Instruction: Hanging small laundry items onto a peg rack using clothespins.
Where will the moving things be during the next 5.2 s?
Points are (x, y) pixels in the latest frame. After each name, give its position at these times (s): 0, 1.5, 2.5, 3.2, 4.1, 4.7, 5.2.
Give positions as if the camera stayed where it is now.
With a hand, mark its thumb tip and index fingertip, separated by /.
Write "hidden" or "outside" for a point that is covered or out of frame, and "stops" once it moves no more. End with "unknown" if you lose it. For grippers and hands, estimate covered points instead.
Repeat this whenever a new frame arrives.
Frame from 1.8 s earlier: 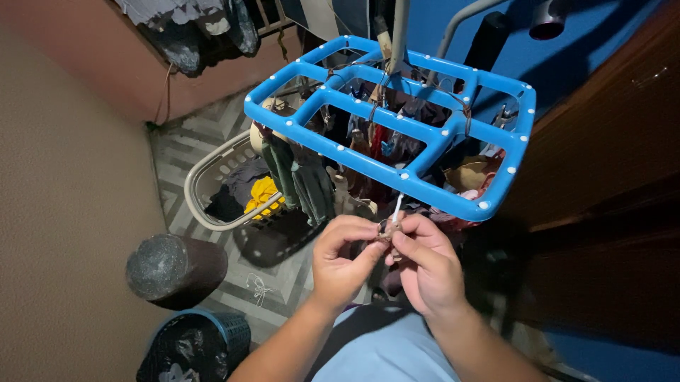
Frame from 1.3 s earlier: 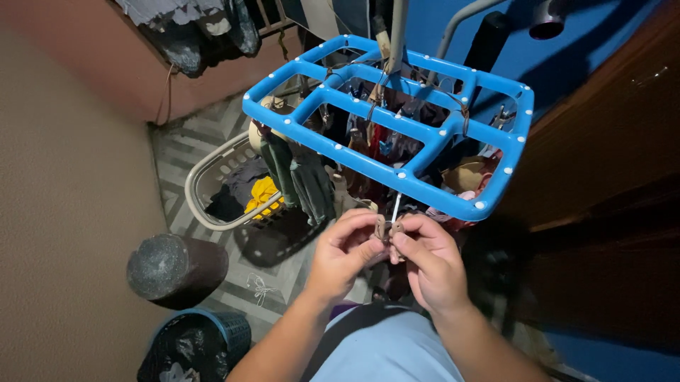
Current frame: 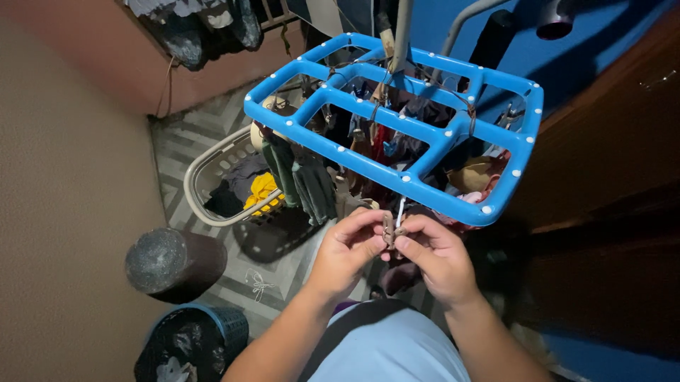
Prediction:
brown clothespin: (390, 233) (399, 240) (407, 242) (404, 238) (410, 233) (398, 237) (400, 235)
left hand: (383, 243)/(389, 220) (394, 258)/(397, 228) (392, 248)/(405, 228) (393, 248)/(404, 229) (395, 238)/(410, 224) (389, 234)/(406, 227) (397, 244)/(404, 227)
right hand: (401, 242)/(394, 237) (410, 252)/(409, 246) (408, 255)/(407, 245) (409, 256)/(408, 243) (416, 246)/(413, 238) (414, 247)/(408, 236) (415, 244)/(407, 232)

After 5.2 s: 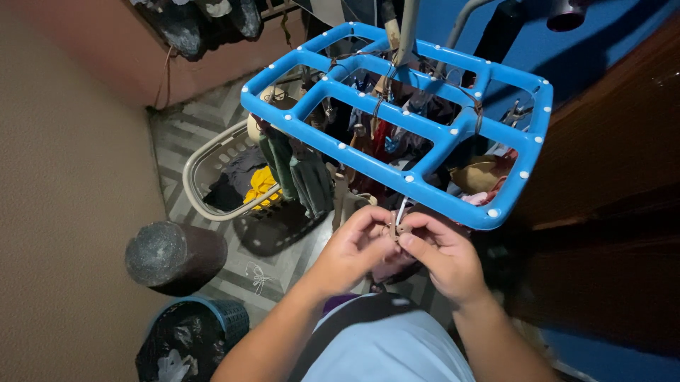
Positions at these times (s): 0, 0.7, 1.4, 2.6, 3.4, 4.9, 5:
brown clothespin: (393, 231) (392, 231) (389, 229) (393, 222) (392, 225) (371, 226) (370, 224)
left hand: (391, 241)/(397, 224) (392, 254)/(394, 212) (382, 235)/(381, 204) (386, 234)/(385, 204) (389, 238)/(390, 207) (361, 234)/(379, 196) (359, 235)/(376, 194)
right hand: (409, 239)/(400, 228) (408, 238)/(411, 222) (406, 228)/(406, 219) (401, 237)/(412, 228) (399, 242)/(399, 218) (381, 236)/(378, 232) (379, 237)/(378, 233)

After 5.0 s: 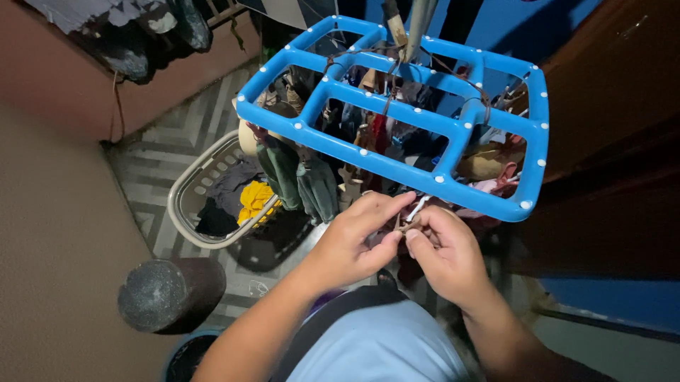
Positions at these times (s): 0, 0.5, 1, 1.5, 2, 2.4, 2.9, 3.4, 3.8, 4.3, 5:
brown clothespin: (403, 226) (416, 226) (432, 222) (431, 221) (434, 219) (429, 218) (427, 207) (425, 207) (421, 211) (419, 208) (427, 219)
left hand: (395, 239)/(410, 195) (408, 241)/(428, 194) (426, 237)/(444, 190) (426, 229)/(439, 194) (430, 232)/(440, 195) (426, 231)/(433, 200) (429, 222)/(434, 187) (427, 220)/(426, 205) (423, 220)/(420, 213) (416, 212)/(418, 208) (419, 212)/(423, 211)
right hand: (410, 237)/(409, 233) (425, 237)/(421, 237) (440, 234)/(448, 237) (443, 237)/(448, 235) (443, 249)/(450, 212) (437, 235)/(437, 207) (431, 223)/(428, 209) (430, 223)/(428, 206) (429, 230)/(433, 200) (431, 228)/(426, 204) (446, 223)/(443, 216)

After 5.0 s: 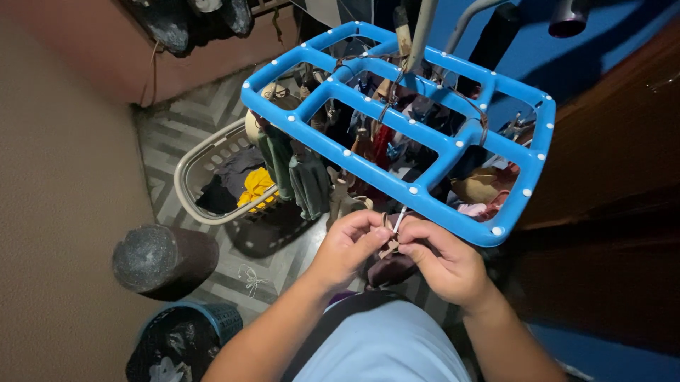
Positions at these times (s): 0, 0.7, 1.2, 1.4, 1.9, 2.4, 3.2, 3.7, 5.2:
brown clothespin: (390, 242) (389, 246) (391, 228) (389, 230) (398, 231) hidden hidden hidden hidden
small black garment: (215, 198) (215, 198) (215, 198) (215, 198) (215, 198) (215, 198) (215, 198) (145, 252) (200, 265)
left hand: (384, 233)/(388, 233) (385, 239)/(396, 237) (394, 245)/(391, 214) (390, 246)/(386, 215) (381, 256)/(369, 221) (335, 260)/(325, 243) (225, 275)/(224, 273) (228, 292)/(217, 278) (234, 304)/(224, 258)
right hand: (406, 248)/(404, 242) (409, 247)/(402, 237) (408, 237)/(411, 202) (407, 240)/(396, 208) (415, 230)/(396, 210) (371, 274)/(361, 254) (259, 268)/(260, 267) (263, 260)/(264, 261) (291, 232)/(285, 232)

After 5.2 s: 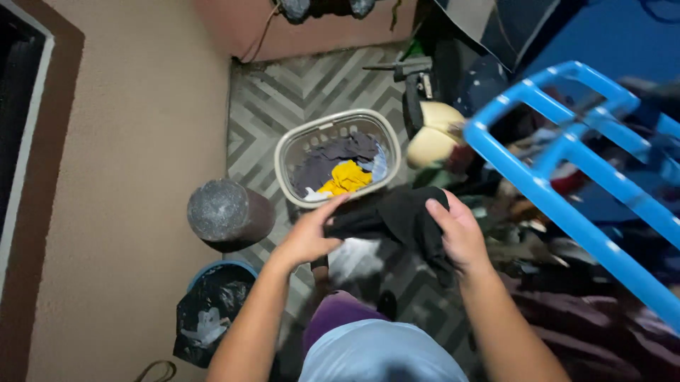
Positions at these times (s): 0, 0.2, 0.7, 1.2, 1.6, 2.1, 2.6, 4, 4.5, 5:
small black garment: (402, 220) (399, 248) (396, 283) (338, 305) (300, 241) (320, 221) (344, 205) (495, 302) (554, 339) (583, 328)
left hand: (336, 242)/(345, 195) (325, 242)/(327, 213) (360, 265)/(365, 255) (348, 280)/(349, 265) (234, 189)/(238, 175) (253, 200)/(262, 199) (285, 174)/(283, 151) (489, 301)/(495, 290) (540, 314)/(542, 304) (569, 310)/(560, 301)
right hand: (431, 204)/(419, 199) (451, 214)/(437, 208) (420, 264)/(444, 217) (370, 289)/(372, 276) (403, 272)/(408, 256) (437, 209)/(455, 217) (444, 201)/(446, 182) (468, 288)/(468, 279) (525, 307)/(534, 299) (609, 319)/(625, 283)

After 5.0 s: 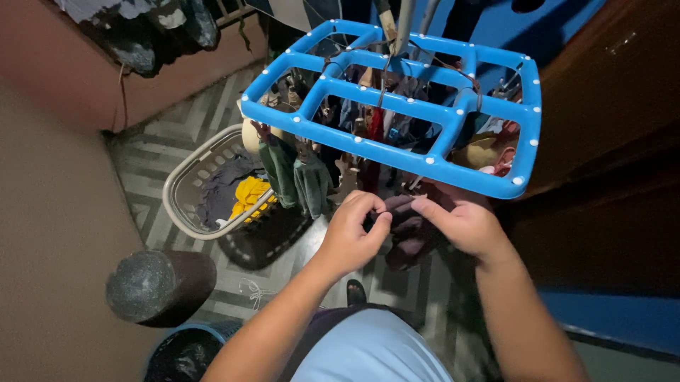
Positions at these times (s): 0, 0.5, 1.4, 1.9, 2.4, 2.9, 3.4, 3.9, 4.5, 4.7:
brown clothespin: (409, 189) (393, 193) (405, 204) (408, 193) hidden hidden hidden hidden hidden hidden
small black garment: (374, 223) (382, 239) (383, 241) (381, 233) (383, 215) stops
left hand: (388, 217)/(380, 214) (380, 213)/(377, 213) (394, 210)/(390, 211) (391, 188)/(386, 176) (392, 150)/(382, 134) (390, 153)/(391, 133) (391, 153)/(390, 134) (390, 150)/(391, 138) (380, 154)/(384, 136) (383, 154)/(387, 135)
right hand: (420, 205)/(416, 172) (417, 205)/(406, 177) (414, 189)/(415, 176) (418, 200)/(411, 176) (410, 157)/(406, 142) (404, 156)/(395, 143) (427, 197)/(416, 186) (408, 157)/(394, 153) (403, 151)/(387, 154) (396, 151)/(390, 153)

